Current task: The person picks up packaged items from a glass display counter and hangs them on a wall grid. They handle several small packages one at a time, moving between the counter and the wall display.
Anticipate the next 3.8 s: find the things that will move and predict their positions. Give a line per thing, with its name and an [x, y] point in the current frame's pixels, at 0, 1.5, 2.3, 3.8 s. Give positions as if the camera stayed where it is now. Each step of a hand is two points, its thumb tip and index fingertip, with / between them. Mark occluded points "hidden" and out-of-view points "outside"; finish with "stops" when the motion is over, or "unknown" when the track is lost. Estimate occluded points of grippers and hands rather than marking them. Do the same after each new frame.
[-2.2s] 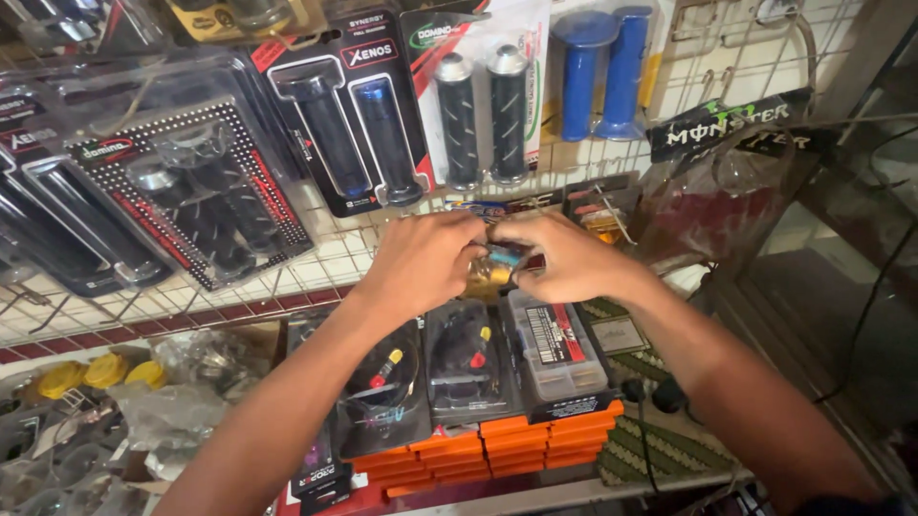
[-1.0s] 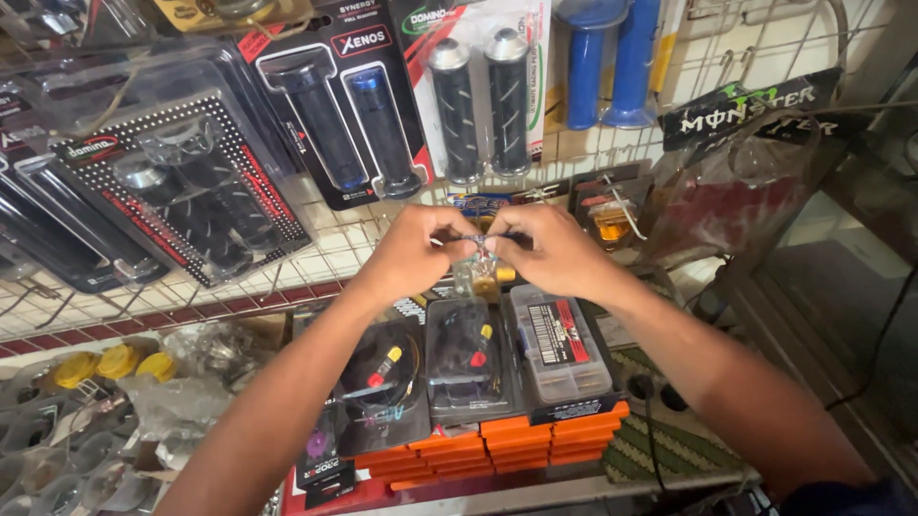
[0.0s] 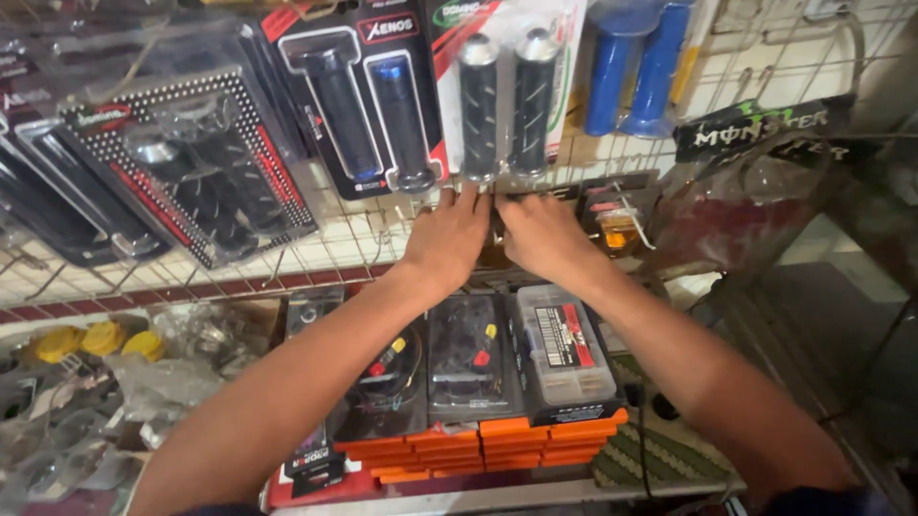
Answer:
left hand: [463, 241]/[475, 197] outside unknown
right hand: [514, 231]/[503, 204] outside unknown

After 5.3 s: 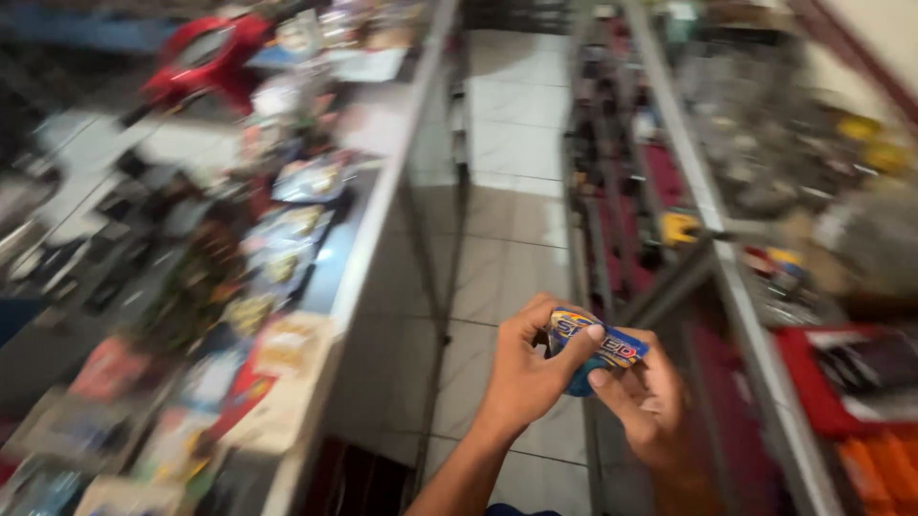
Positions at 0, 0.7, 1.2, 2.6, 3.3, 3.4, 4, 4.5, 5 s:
blue part in packet with SPEED header: [594, 351] outside outside outside outside outside outside outside outside
left hand: [594, 335]/[591, 329] outside outside outside outside outside outside outside outside
right hand: [600, 376]/[605, 339] outside outside outside outside outside outside outside outside

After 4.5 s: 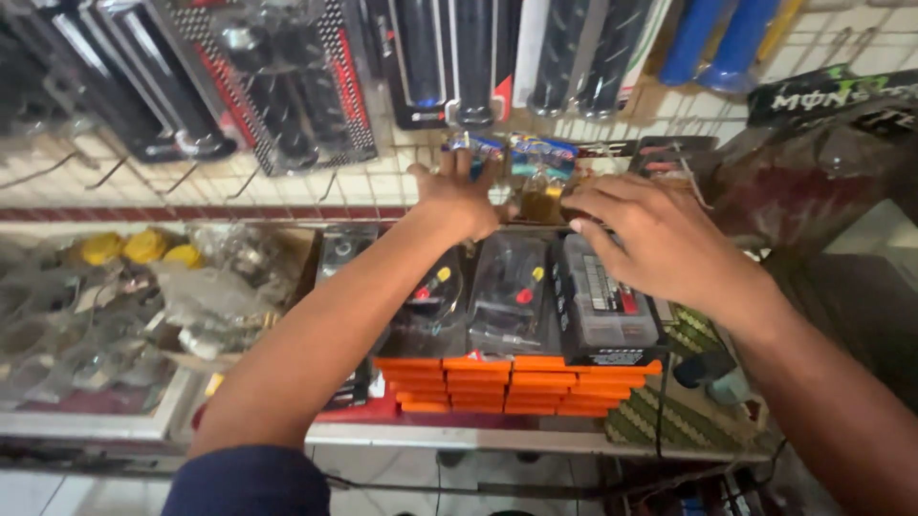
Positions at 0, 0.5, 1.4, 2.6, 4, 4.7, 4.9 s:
left hand: [513, 209]/[492, 157] [523, 197]/[502, 158] outside unknown
right hand: [582, 225]/[573, 201] [611, 262]/[596, 222] outside unknown

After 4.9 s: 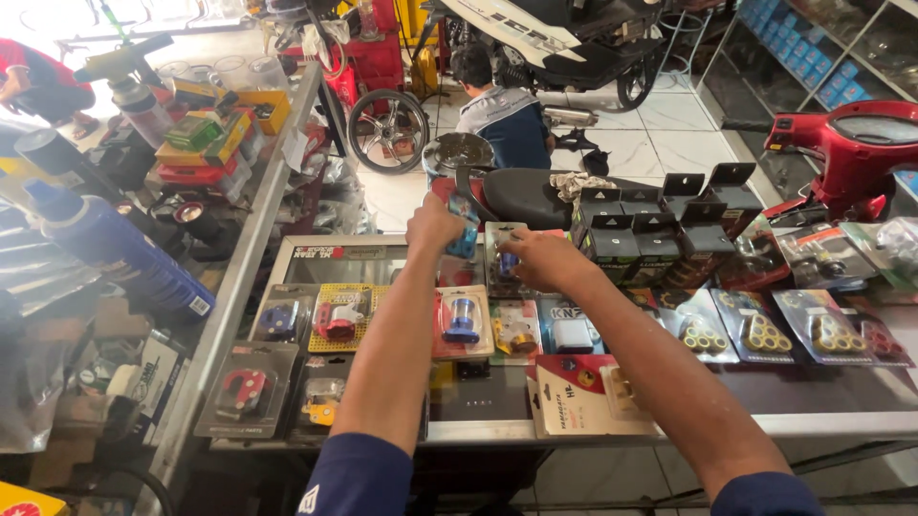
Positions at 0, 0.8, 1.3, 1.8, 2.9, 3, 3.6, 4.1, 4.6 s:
packet with pair of light-blue chain adjusters: [462, 229] [626, 316] outside outside hidden hidden hidden hidden hidden
left hand: [462, 220]/[440, 205] [599, 315]/[575, 294] outside outside unknown
right hand: [517, 274]/[500, 252] [626, 361]/[623, 319] outside outside unknown

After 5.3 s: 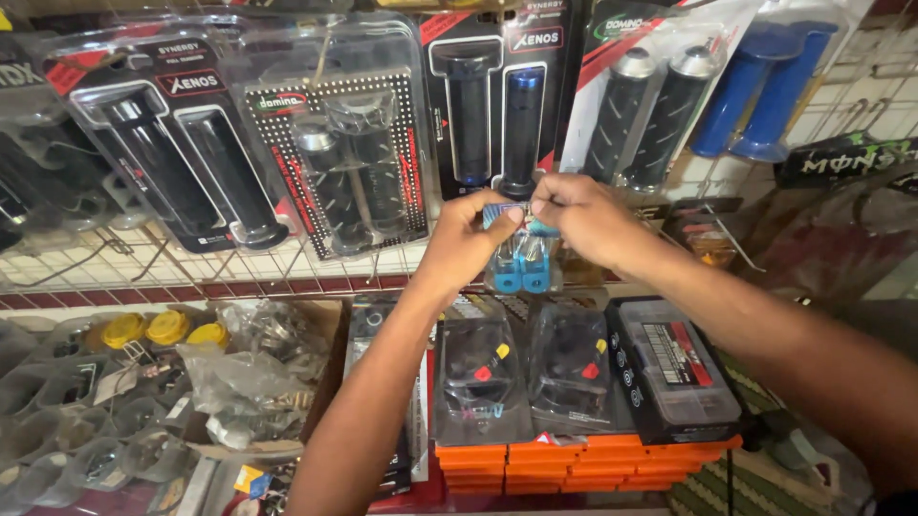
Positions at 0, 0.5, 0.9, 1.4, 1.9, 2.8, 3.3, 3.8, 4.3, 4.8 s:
left hand: [519, 214]/[522, 213] [516, 224]/[518, 222] [502, 243]/[495, 226] [492, 234]/[493, 221] [523, 289]/[505, 275] outside outside outside unknown
right hand: [533, 204]/[536, 216] [531, 216]/[534, 231] [539, 236]/[535, 226] [542, 258]/[551, 244] [554, 308]/[546, 264] outside unknown

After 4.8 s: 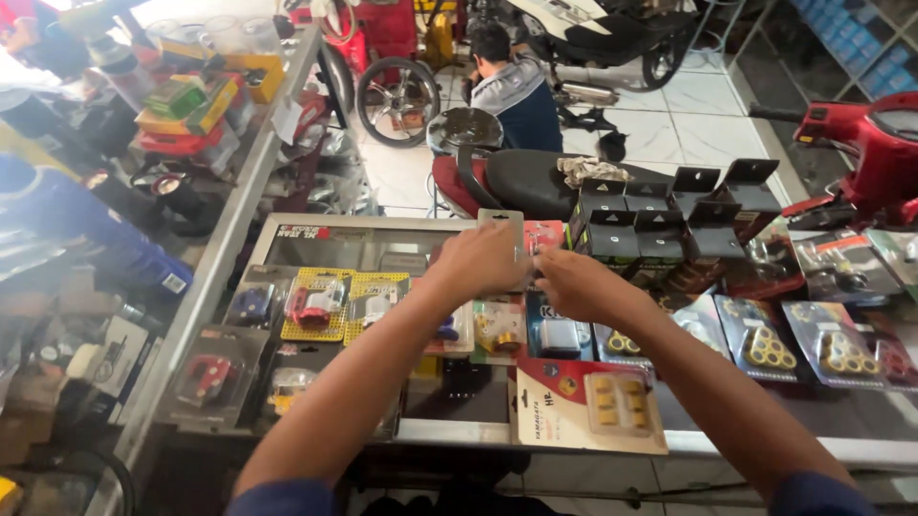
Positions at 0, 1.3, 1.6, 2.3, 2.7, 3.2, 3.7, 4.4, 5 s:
dark blister card with dark-blue part: [501, 241] [555, 260] [578, 363] outside outside outside hidden hidden hidden
left hand: [534, 268]/[507, 244] [566, 292]/[506, 214] [572, 389]/[528, 310] outside outside unknown
right hand: [538, 286]/[538, 263] [596, 288]/[577, 276] [595, 397]/[583, 373] outside outside outside unknown

